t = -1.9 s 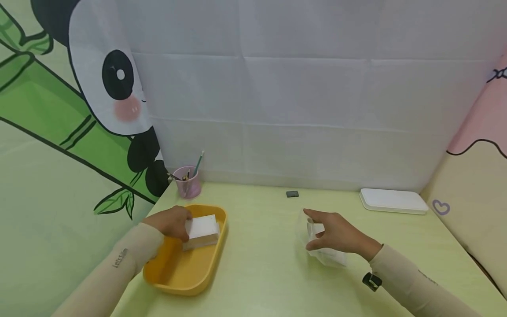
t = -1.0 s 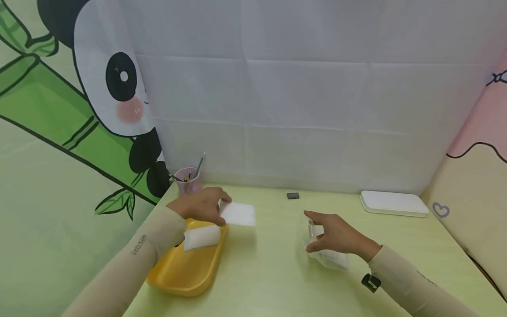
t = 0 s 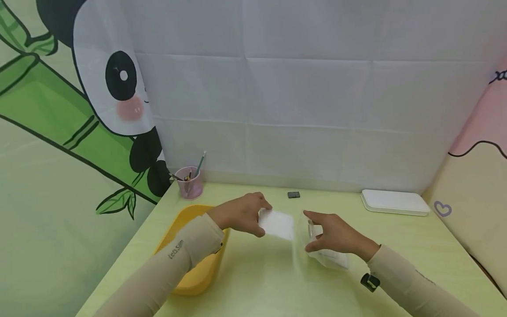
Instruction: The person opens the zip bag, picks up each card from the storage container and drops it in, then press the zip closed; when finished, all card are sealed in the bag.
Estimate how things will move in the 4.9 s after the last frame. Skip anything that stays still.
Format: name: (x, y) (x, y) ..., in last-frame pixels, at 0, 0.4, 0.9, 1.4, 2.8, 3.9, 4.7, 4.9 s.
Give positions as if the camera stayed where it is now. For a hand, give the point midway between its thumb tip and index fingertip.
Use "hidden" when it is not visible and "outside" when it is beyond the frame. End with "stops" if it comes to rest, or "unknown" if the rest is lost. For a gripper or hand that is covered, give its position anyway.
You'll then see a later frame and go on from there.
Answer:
blank white card: (276, 225) (286, 223) (296, 232) (301, 232) hidden hidden hidden hidden
left hand: (261, 220) (270, 220) (277, 232) (286, 230) (259, 224) (197, 241) stops

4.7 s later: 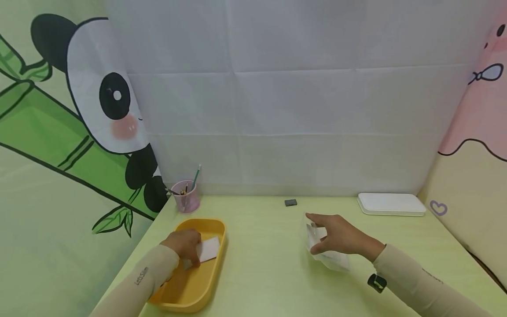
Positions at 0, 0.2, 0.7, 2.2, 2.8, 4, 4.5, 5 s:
blank white card: (207, 249) (206, 248) (207, 236) (291, 229) (297, 231) (301, 239) (305, 237) (309, 239)
left hand: (191, 256) (192, 253) (191, 239) (273, 232) (274, 234) (285, 237) (288, 239) (290, 243)

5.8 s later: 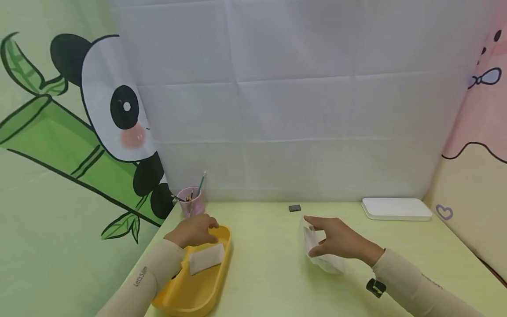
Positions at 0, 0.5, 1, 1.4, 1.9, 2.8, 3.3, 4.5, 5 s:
blank white card: (207, 259) (207, 259) (211, 256) (210, 255) (212, 253) (207, 233) (239, 225) (284, 232) (291, 233)
left hand: (212, 235) (202, 254) (201, 260) (198, 260) (194, 263) (189, 241) (219, 233) (269, 238) (273, 239)

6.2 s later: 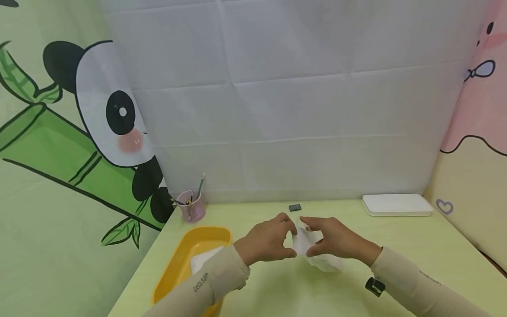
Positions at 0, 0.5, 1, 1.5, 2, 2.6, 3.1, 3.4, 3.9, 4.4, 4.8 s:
blank white card: (205, 259) (205, 259) (205, 259) (205, 259) (216, 260) (218, 256) (218, 253) (216, 247) (220, 228) (265, 228) (282, 232)
left hand: (288, 244) (293, 250) (272, 244) (211, 250) (201, 261) (199, 265) (198, 264) (195, 258) (204, 239) (245, 235) (265, 234)

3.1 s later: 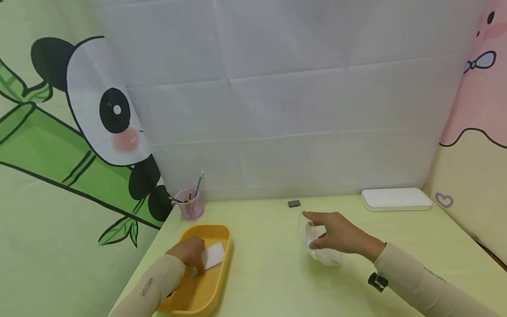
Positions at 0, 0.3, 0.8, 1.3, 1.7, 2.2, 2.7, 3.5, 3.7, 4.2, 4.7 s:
clear plastic zip bag: (322, 249) (321, 250) (321, 251) (320, 251) (323, 252) (323, 252) (324, 253) (320, 258) (319, 258) (317, 257) (313, 261)
blank white card: (212, 256) (210, 249) (216, 231) (260, 231) (281, 233) (287, 232) (291, 234) (292, 244) (291, 244) (297, 242) (298, 250)
left hand: (196, 262) (194, 257) (202, 237) (243, 233) (263, 232) (270, 235) (273, 234) (276, 243) (277, 241) (285, 245) (279, 243)

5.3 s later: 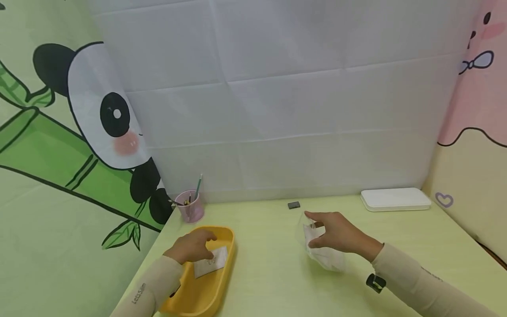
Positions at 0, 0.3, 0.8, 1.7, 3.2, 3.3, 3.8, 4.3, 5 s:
clear plastic zip bag: (322, 251) (325, 247) stops
white card with handwriting: (212, 262) (212, 262) (228, 249) (228, 247) (214, 252) (213, 252) (218, 239) (255, 219) (294, 212)
left hand: (209, 248) (207, 253) (211, 258) (211, 256) (197, 262) (197, 261) (201, 251) (237, 230) (272, 224)

